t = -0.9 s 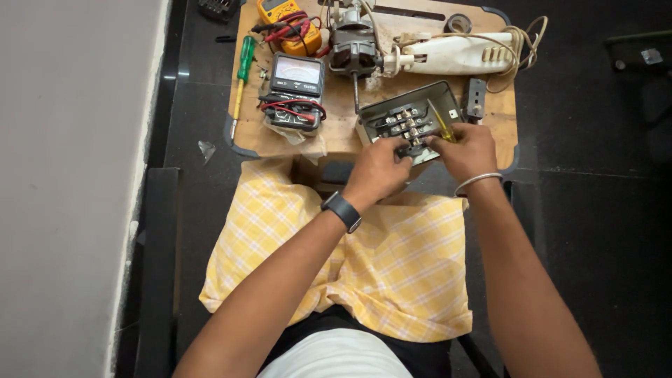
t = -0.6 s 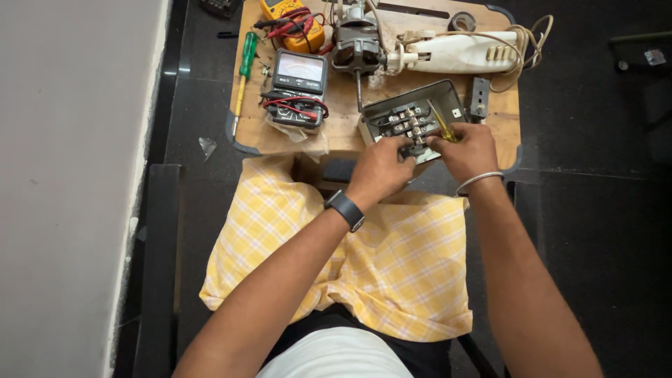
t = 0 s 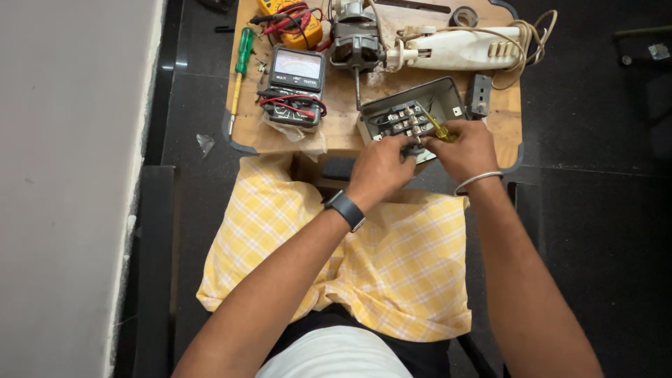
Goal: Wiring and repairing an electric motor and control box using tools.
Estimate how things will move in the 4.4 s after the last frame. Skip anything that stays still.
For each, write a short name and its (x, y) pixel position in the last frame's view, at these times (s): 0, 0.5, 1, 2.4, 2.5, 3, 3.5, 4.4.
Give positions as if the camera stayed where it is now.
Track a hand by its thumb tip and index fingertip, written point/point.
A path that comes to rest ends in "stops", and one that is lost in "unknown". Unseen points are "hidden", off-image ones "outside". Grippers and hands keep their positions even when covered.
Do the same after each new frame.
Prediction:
grey metal control box: (414, 123) (413, 122) (411, 120) (408, 119) (410, 118) (421, 130) stops
small yellow screwdriver: (437, 126) (433, 127) (442, 117) (460, 103) (464, 104) (475, 128) (439, 138) (424, 142)
left hand: (411, 158)/(414, 144) (417, 157)/(417, 141) (414, 157)/(415, 139) (413, 155)/(412, 138) (412, 155)/(410, 139) (406, 152)/(415, 119) (406, 164)/(415, 109) (401, 164)/(423, 115)
right hand: (425, 140)/(432, 133) (426, 141)/(430, 132) (428, 134)/(428, 137) (429, 133)/(440, 130) (433, 129)/(443, 126) (451, 139)/(451, 129) (444, 146)/(449, 124) (437, 151)/(440, 129)

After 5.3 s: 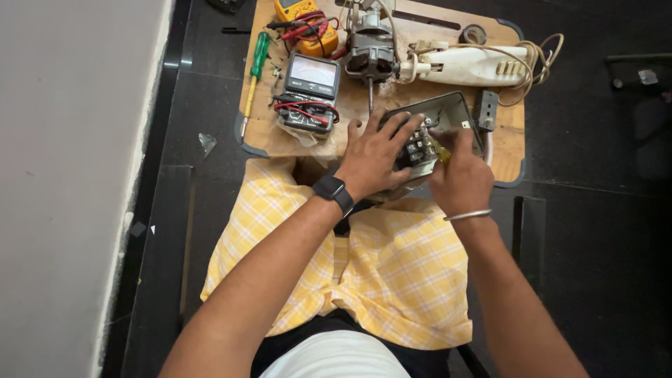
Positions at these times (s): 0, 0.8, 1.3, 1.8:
small yellow screwdriver: (438, 148) (425, 149) (421, 147) (450, 156)
right hand: (441, 158)/(452, 133) (435, 157)/(446, 139) (435, 156)/(440, 137) (452, 162)/(465, 144)

